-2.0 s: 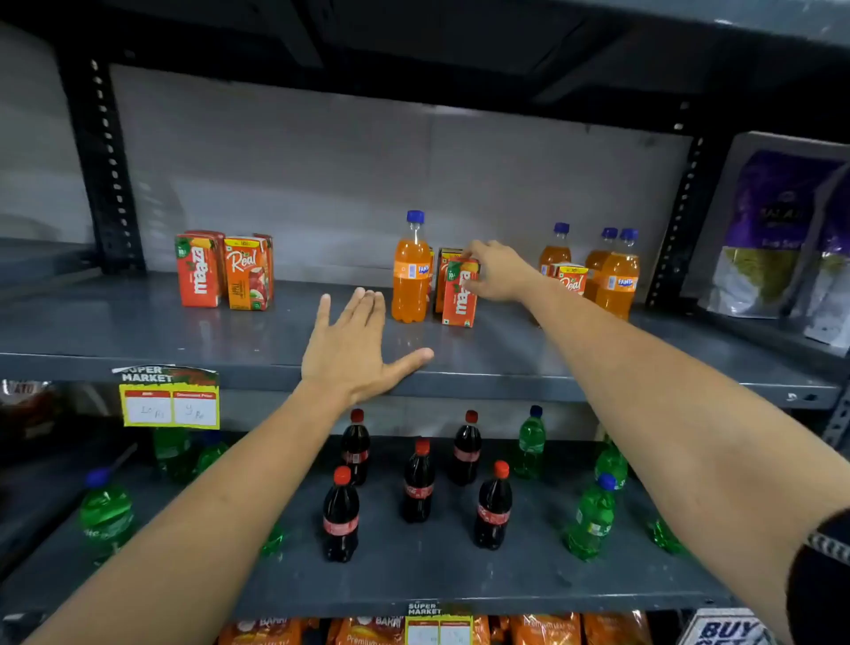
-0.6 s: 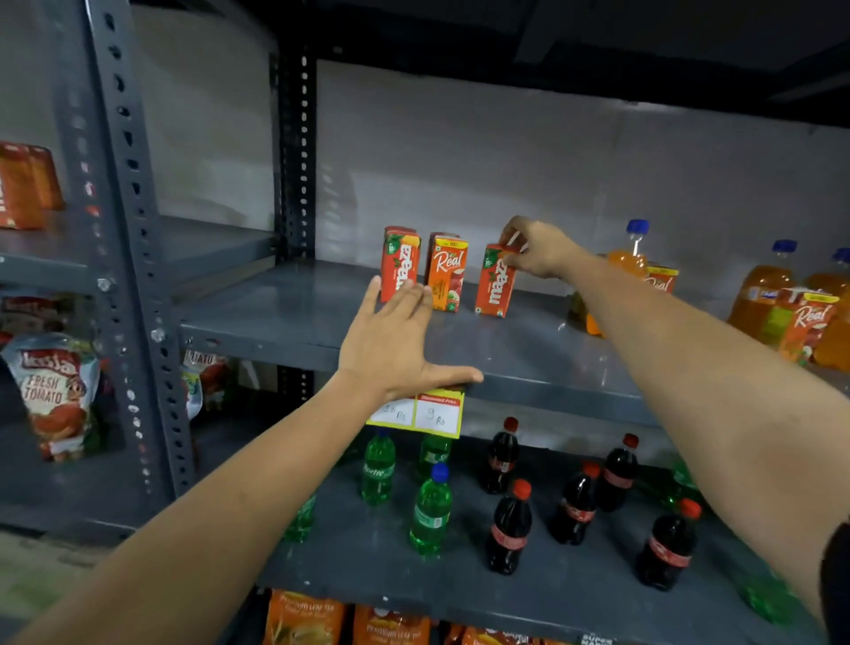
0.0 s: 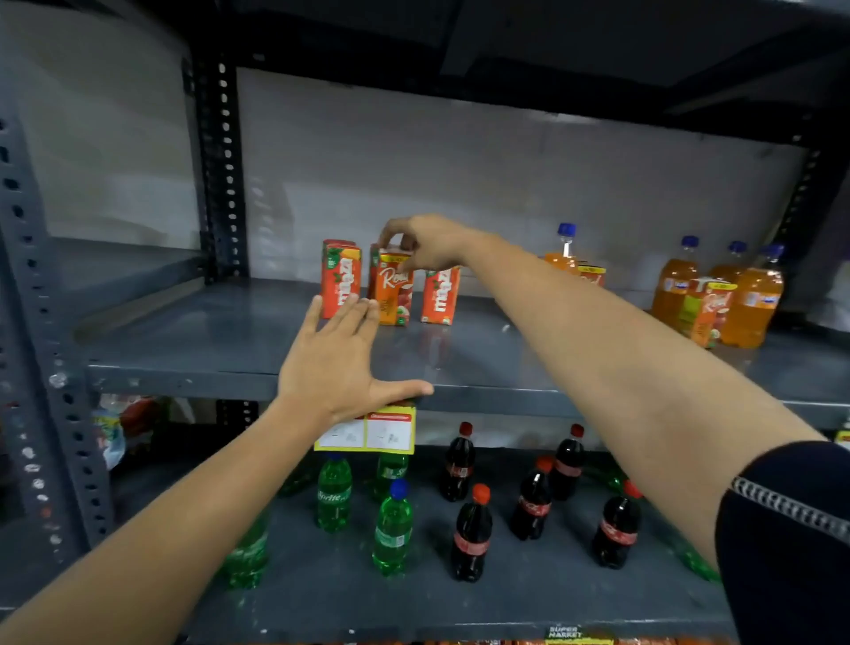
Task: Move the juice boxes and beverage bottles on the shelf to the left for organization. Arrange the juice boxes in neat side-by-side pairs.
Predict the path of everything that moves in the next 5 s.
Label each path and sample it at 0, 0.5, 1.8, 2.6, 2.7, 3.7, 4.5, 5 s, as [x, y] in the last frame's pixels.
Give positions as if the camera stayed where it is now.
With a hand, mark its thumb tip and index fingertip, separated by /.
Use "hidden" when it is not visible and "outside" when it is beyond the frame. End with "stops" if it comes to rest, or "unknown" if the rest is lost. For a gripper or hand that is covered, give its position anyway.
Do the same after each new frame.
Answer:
orange Real juice box: [392, 287] [556, 304] [639, 311] stops
orange Fanta bottle with blue cap: [560, 262] [560, 262] [590, 292] [707, 304] [708, 303] [718, 303] stops
orange Real juice box: [708, 313] [708, 313] [708, 313] [708, 313] [708, 313] [789, 341] [578, 304] [575, 303]
left hand: [430, 381]/[373, 299] [563, 402]/[488, 326] [662, 393]/[578, 316] [799, 404]/[690, 329] [796, 404]/[688, 332] [654, 398]/[552, 330] [561, 397]/[480, 328] [480, 377]/[406, 301]
right hand: [403, 268]/[387, 243] [569, 279]/[549, 258] [618, 239]/[606, 232] [726, 254]/[713, 246] [733, 256]/[714, 239] [789, 317]/[769, 305] [587, 287]/[571, 265] [474, 264]/[478, 238]

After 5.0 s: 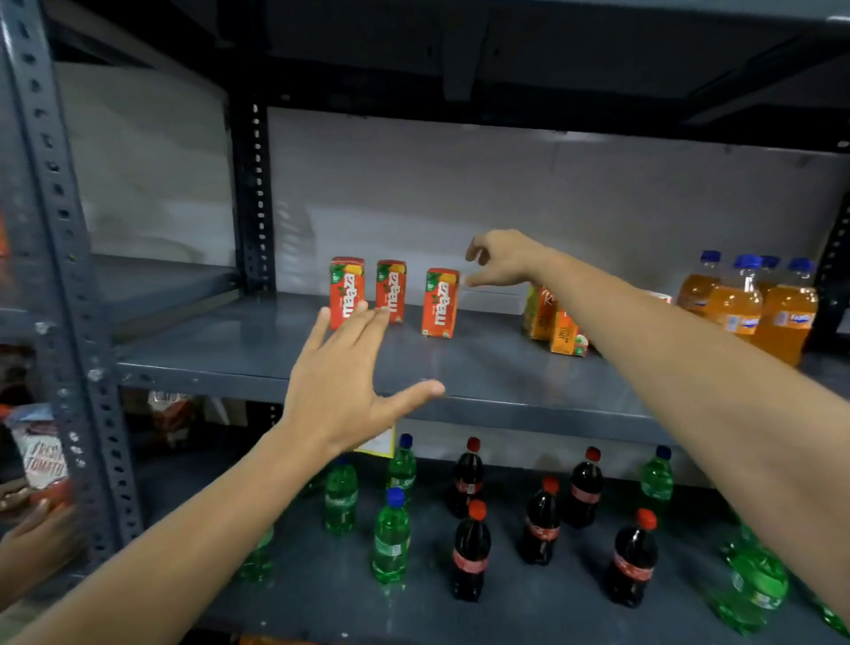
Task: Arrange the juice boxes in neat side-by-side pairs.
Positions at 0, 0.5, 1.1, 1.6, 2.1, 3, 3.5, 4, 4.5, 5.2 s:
red Maaza juice box: [440, 303] [434, 301] [387, 299] stops
orange Real juice box: [636, 327] [636, 327] [636, 327] [636, 327] [636, 327] [636, 327] [634, 337] [631, 332] [616, 325] [606, 322]
left hand: [438, 386]/[383, 313] [371, 400]/[333, 342] [338, 299]/[310, 278] [348, 313]/[334, 301] [339, 313]/[330, 302] [358, 332]/[338, 329] [599, 389]/[548, 373] [624, 396]/[569, 365] [622, 397]/[568, 367] [578, 338]/[544, 319]
right hand: [462, 280]/[471, 254] [433, 281]/[443, 267] [390, 285]/[418, 271] [393, 309]/[405, 295] [391, 308]/[399, 296] [417, 325]/[432, 319] [630, 298]/[622, 282] [650, 310]/[633, 295] [608, 296]/[636, 294] [608, 333]/[615, 307]

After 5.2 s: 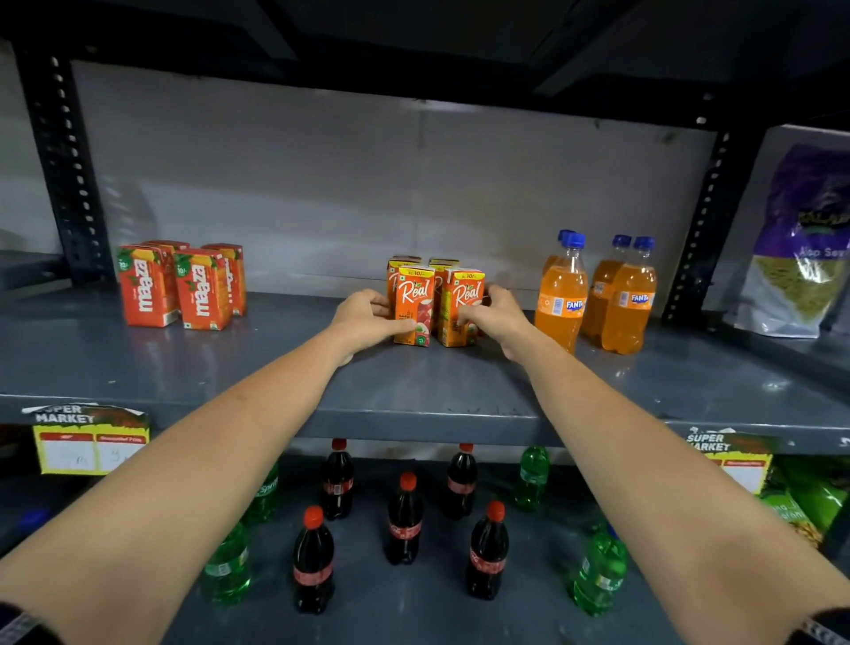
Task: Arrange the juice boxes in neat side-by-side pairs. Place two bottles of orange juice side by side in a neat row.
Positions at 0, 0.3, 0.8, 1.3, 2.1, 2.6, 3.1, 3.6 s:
orange Fanta bottle with blue cap: [562, 297] [562, 297] [562, 297] [562, 297] [562, 297] [584, 298] stops
left hand: [418, 325]/[392, 306] [416, 322]/[395, 304] [405, 319]/[387, 302] [407, 330]/[381, 312] [589, 351]/[534, 326] [604, 332]/[562, 307] [602, 324]/[559, 299] [598, 325]/[557, 305]
right hand: [454, 319]/[470, 291] [446, 317]/[465, 292] [444, 321]/[460, 297] [441, 319]/[466, 295] [634, 333]/[651, 334] [622, 329]/[639, 309] stops

